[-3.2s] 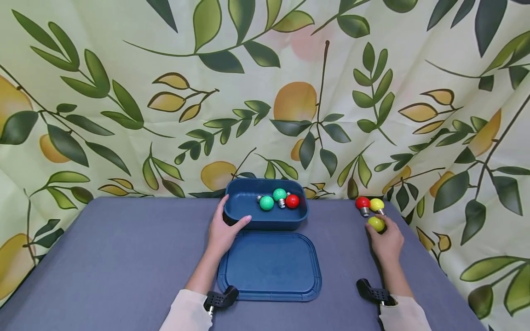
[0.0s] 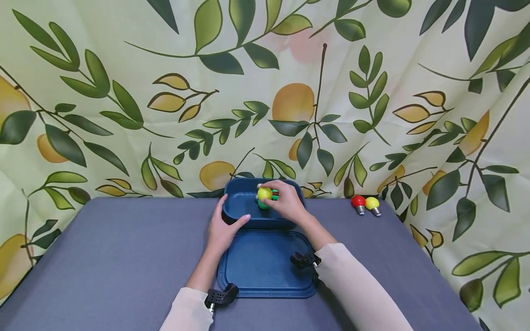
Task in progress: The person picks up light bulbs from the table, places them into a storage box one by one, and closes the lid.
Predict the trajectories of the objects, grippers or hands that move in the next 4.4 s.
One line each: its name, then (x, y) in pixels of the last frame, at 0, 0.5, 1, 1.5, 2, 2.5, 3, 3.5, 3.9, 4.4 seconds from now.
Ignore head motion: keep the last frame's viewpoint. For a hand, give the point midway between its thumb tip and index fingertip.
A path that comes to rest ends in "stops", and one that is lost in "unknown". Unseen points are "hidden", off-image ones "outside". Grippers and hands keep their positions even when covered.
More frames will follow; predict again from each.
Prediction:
yellow light bulb: (264, 194) (257, 194) (255, 196) (256, 199) (258, 200) (247, 199) stops
right hand: (262, 194) (252, 195) (250, 197) (251, 200) (252, 202) (267, 193) (310, 187) (347, 194) (357, 198) (354, 203)

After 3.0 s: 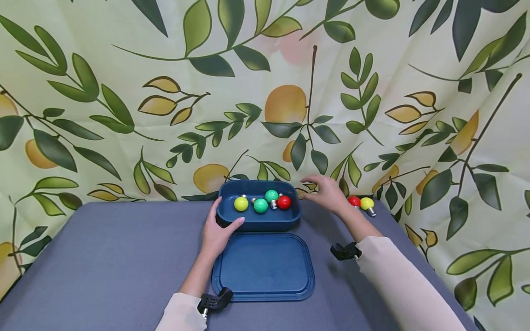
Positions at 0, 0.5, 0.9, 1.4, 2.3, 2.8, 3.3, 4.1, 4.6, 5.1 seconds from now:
red light bulb: (354, 201) (354, 201) (352, 201) (347, 203) (337, 207) (323, 197) (294, 189) (255, 194) (251, 195) (250, 196)
right hand: (304, 189) (341, 195) (351, 198) (349, 203) (339, 206) (326, 197) (295, 189) (253, 196) (249, 196) (248, 196)

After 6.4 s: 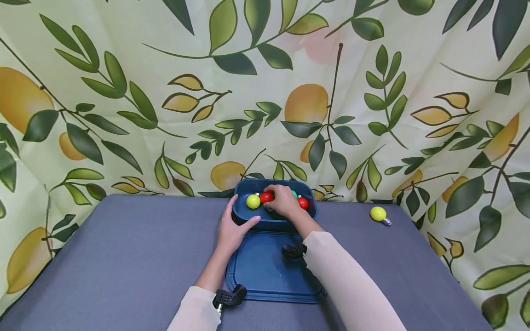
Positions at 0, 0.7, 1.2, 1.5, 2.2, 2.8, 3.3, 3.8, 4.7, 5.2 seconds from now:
yellow light bulb: (378, 214) (378, 214) (379, 214) (379, 214) (380, 214) (371, 219) (365, 224) (354, 233) (351, 233) (347, 224)
right hand: (266, 198) (320, 195) (352, 195) (361, 201) (382, 212) (375, 217) (367, 221) (356, 232) (351, 232) (347, 221)

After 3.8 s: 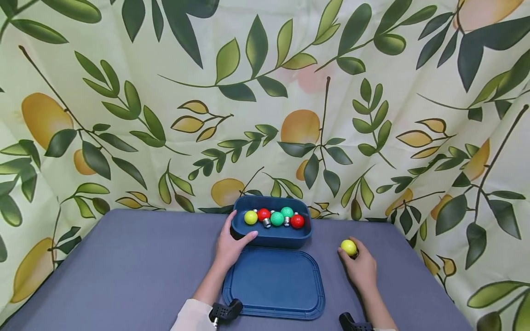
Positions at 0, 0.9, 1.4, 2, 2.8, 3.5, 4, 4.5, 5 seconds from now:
yellow light bulb: (349, 247) (345, 247) (340, 237) (323, 205) (305, 202) (298, 213) (295, 217) (288, 220) (287, 224)
right hand: (350, 247) (346, 246) (340, 235) (323, 203) (304, 199) (297, 212) (293, 216) (288, 220) (287, 225)

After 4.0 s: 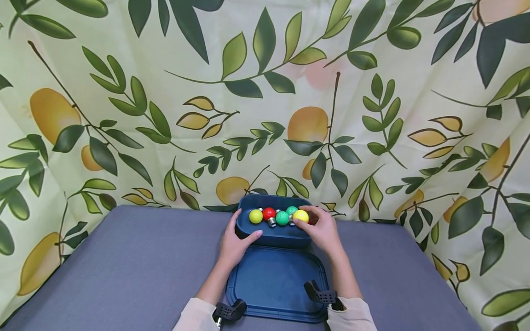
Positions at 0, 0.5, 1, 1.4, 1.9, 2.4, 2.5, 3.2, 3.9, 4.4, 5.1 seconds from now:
yellow light bulb: (301, 217) (294, 220) (293, 223) (292, 224) (293, 225) (294, 226) (294, 225) (294, 232) stops
blue plastic box lid: (277, 283) (277, 283) (277, 283) (277, 283) (277, 283) (277, 283) (277, 283) (277, 283) (277, 283) (277, 283) (288, 267)
right hand: (299, 216) (294, 220) (293, 225) (292, 225) (293, 226) (294, 226) (293, 226) (295, 217) (325, 253) (325, 288) (338, 271)

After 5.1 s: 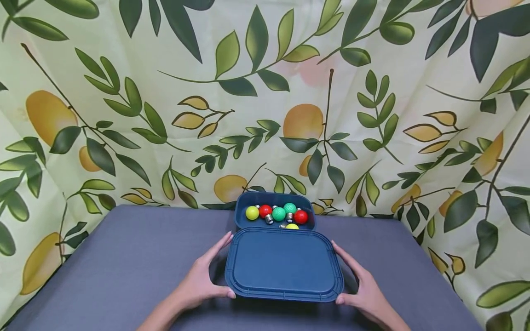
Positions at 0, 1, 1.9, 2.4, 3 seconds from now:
blue plastic box lid: (284, 264) (283, 197) (280, 193) (275, 215) (274, 214)
left hand: (237, 262) (210, 192) (241, 194) (247, 212) (249, 210)
right hand: (333, 267) (356, 201) (324, 198) (307, 215) (305, 215)

